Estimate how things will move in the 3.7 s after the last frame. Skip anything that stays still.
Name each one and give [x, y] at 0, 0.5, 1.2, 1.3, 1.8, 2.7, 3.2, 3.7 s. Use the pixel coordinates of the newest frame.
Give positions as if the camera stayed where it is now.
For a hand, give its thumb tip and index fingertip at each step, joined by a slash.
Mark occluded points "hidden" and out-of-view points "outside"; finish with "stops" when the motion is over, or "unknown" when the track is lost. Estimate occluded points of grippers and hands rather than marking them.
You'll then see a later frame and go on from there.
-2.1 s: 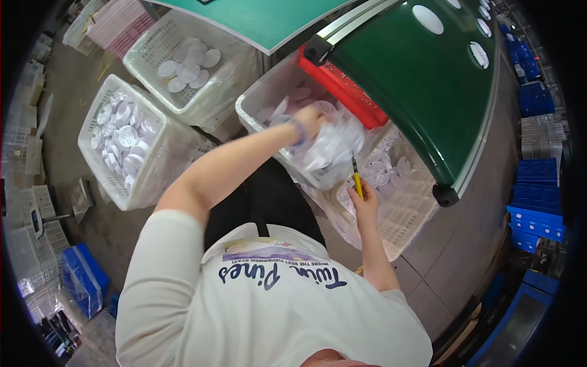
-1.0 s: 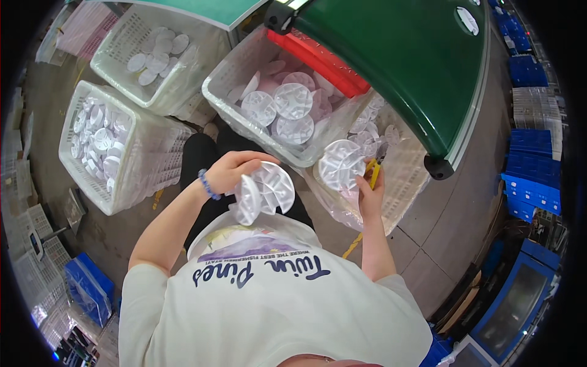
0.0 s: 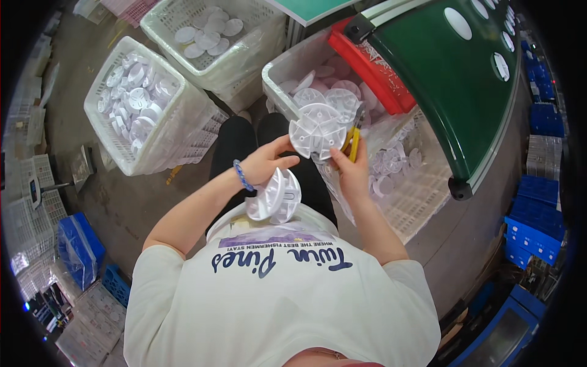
yellow-handled cutters: [354, 138] [316, 158] [305, 156] [306, 161] [383, 168] [369, 115] [322, 120] [351, 136]
bunch of white plastic discs: [274, 196] [281, 190] [272, 186] [266, 184] [344, 116] [324, 161] [153, 94] hidden
notched white plastic disc: [317, 132] [304, 148] [298, 154] [296, 160] [375, 107] [340, 120] [142, 77] hidden
left hand: [297, 159]/[304, 141] [289, 153]/[291, 125] [282, 146]/[290, 132] [282, 147]/[290, 138] [368, 94]/[359, 96] [337, 134]/[336, 116] [145, 88]/[151, 85] [133, 106]/[135, 105]
right hand: [333, 151]/[345, 133] [333, 177]/[331, 145] [324, 167]/[318, 147] [324, 173]/[319, 154] [372, 181]/[378, 165] [366, 125]/[371, 103] [317, 136]/[321, 121] [334, 142]/[340, 129]

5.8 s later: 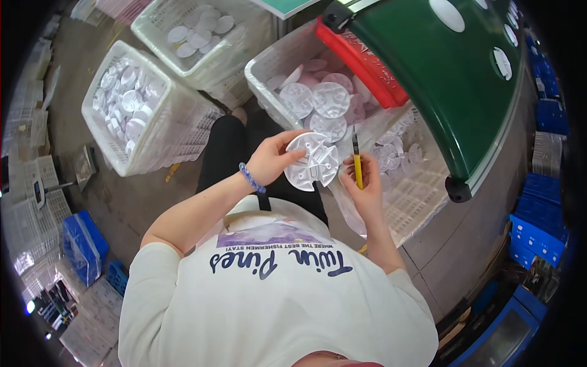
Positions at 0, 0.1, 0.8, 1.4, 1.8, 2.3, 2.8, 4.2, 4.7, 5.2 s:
yellow-handled cutters: [357, 163] [339, 153] [327, 147] [320, 147] [293, 157] [292, 159] [285, 173] [271, 173] [287, 168] [384, 98]
notched white plastic disc: [311, 161] [303, 164] [288, 142] [282, 135] [282, 148] [281, 153] [268, 172] [257, 175] [144, 120] hidden
left hand: [306, 155]/[313, 135] [298, 148]/[306, 132] [264, 139]/[271, 119] [267, 150]/[261, 117] [264, 156]/[265, 127] [265, 161]/[267, 132] [260, 166]/[264, 146] [248, 160]/[252, 153] [143, 129]/[154, 127] [197, 140]/[205, 142]
right hand: [339, 177]/[351, 156] [326, 171]/[335, 149] [314, 160]/[323, 138] [304, 159]/[319, 138] [312, 169]/[303, 142] [311, 169]/[300, 146] [303, 184]/[292, 164] [278, 181]/[275, 165] [287, 180]/[288, 162] [373, 104]/[387, 82]

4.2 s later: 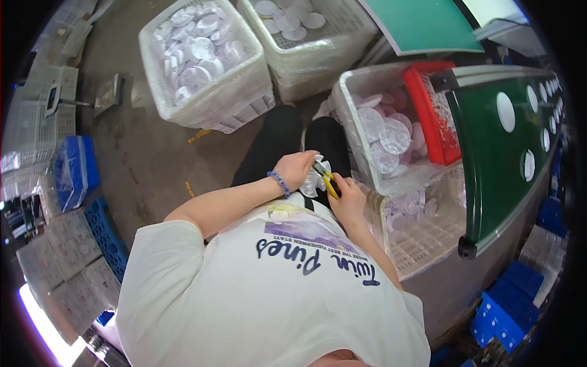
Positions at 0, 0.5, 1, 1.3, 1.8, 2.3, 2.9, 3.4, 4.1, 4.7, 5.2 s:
yellow-handled cutters: [327, 181] [345, 182] [453, 162] [501, 113] [512, 108] [338, 177] [351, 167] [335, 182] [429, 168] [519, 154] [403, 164]
notched white plastic disc: [315, 177] [216, 72] hidden hidden hidden hidden hidden hidden hidden hidden hidden
round white plastic disc: [505, 112] [505, 112] [505, 112] [502, 108] [504, 94] [352, 136] [346, 154] [328, 174] hidden hidden hidden
notched white plastic disc: [528, 165] [528, 165] [528, 165] [528, 165] [528, 165] [528, 165] [528, 165] [528, 165] [528, 165] [529, 168] [384, 189]
left hand: [313, 160]/[316, 155] [212, 82]/[222, 84] [264, 119]/[269, 124] [276, 127]/[279, 131] [289, 124]/[294, 126] [329, 144]/[333, 127] [333, 160]/[337, 136] [319, 158]/[318, 155] [292, 66]/[301, 74] [268, 130]/[273, 137] [356, 155]/[365, 148]
right hand: [331, 190]/[335, 175] [339, 193]/[348, 177] [444, 163]/[459, 152] [495, 117]/[510, 118] [500, 95]/[508, 101] [347, 177]/[353, 169] [365, 193]/[365, 158] [345, 202]/[344, 175] [425, 186]/[440, 163] [519, 164]/[524, 160] [399, 175]/[401, 152]

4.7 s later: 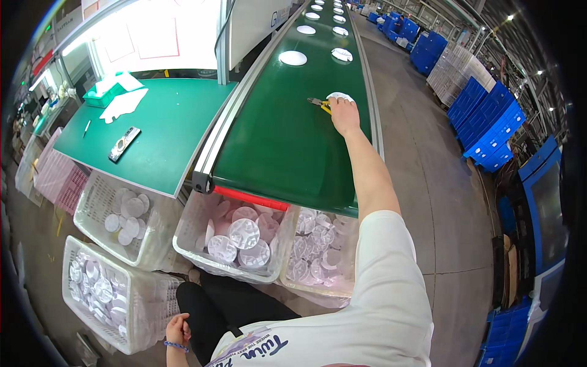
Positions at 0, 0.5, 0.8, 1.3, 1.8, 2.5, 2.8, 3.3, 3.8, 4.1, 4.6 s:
yellow-handled cutters: [325, 106] [240, 266] [237, 284] [232, 303] [237, 309] [243, 316] [245, 314] [244, 313] [246, 313] [255, 302] [312, 254]
notched white plastic disc: [340, 99] [243, 296] [232, 313] [229, 307] [234, 315] [236, 316] [238, 314] [238, 315] [239, 315] [222, 308] hidden
left hand: [179, 316]/[187, 317] [216, 292]/[217, 280] [222, 307]/[220, 298] [222, 311]/[217, 297] [222, 310]/[221, 306] [224, 314]/[221, 304] [228, 316]/[223, 304] [228, 318]/[223, 305] [225, 312]/[224, 307] [202, 305]/[210, 309] [164, 271]/[172, 270]
right hand: [335, 109]/[333, 101] [244, 275]/[232, 260] [246, 301]/[233, 281] [255, 304]/[233, 293] [255, 309]/[236, 300] [258, 318]/[241, 306] [262, 316]/[244, 303] [262, 313]/[241, 303] [259, 315]/[243, 305] [268, 306]/[252, 295] [308, 266]/[309, 252]

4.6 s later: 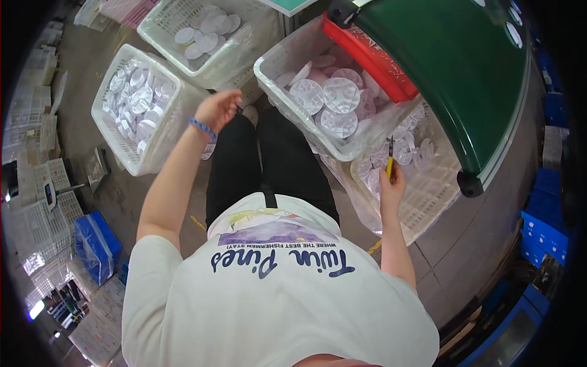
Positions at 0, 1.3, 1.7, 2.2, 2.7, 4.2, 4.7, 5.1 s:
yellow-handled cutters: [390, 162] [343, 148] [340, 139] [338, 124] [330, 116] [399, 158] [350, 165] [346, 167]
notched white plastic disc: hidden [236, 46] [238, 31] [114, 105] hidden hidden hidden hidden
notched white plastic disc: hidden hidden hidden hidden hidden [383, 154] [315, 169] [282, 166]
left hand: [226, 90]/[236, 92] [234, 49]/[233, 51] [239, 27]/[237, 26] [114, 109]/[121, 115] [218, 149]/[220, 154] [227, 173]/[232, 174] [299, 165]/[297, 167] [267, 161]/[271, 158]
right hand: [379, 171]/[388, 159] [335, 152]/[345, 136] [338, 144]/[346, 131] [333, 132]/[339, 117] [328, 125]/[333, 110] [389, 163]/[396, 160] [340, 176]/[347, 159] [336, 176]/[344, 161]

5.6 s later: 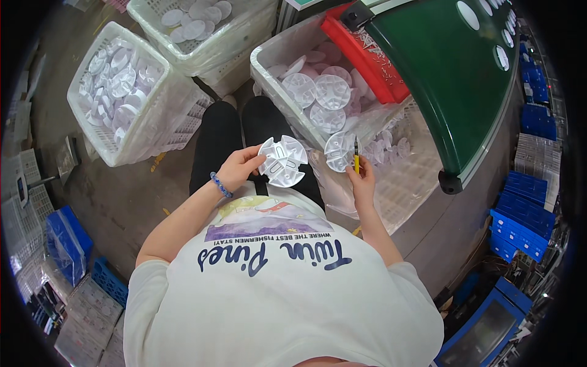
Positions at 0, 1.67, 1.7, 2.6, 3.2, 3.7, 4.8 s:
yellow-handled cutters: [357, 160] [310, 165] [311, 163] [363, 151] [292, 169] [287, 169] [290, 163]
notched white plastic disc: [283, 161] [147, 99] [130, 93] hidden hidden hidden hidden
notched white plastic disc: [342, 151] [342, 153] [343, 153] [339, 145] [281, 161] [279, 167] [109, 77]
left hand: [265, 158]/[270, 147] [149, 116]/[158, 115] [135, 115]/[144, 113] [267, 150]/[276, 146] [264, 163]/[268, 147] [264, 163]/[269, 149] [103, 99]/[108, 94]
right hand: [347, 169]/[357, 157] [311, 176]/[310, 154] [312, 174]/[312, 151] [352, 156]/[357, 149] [310, 184]/[305, 153] [305, 182]/[290, 157] [294, 179]/[292, 151]

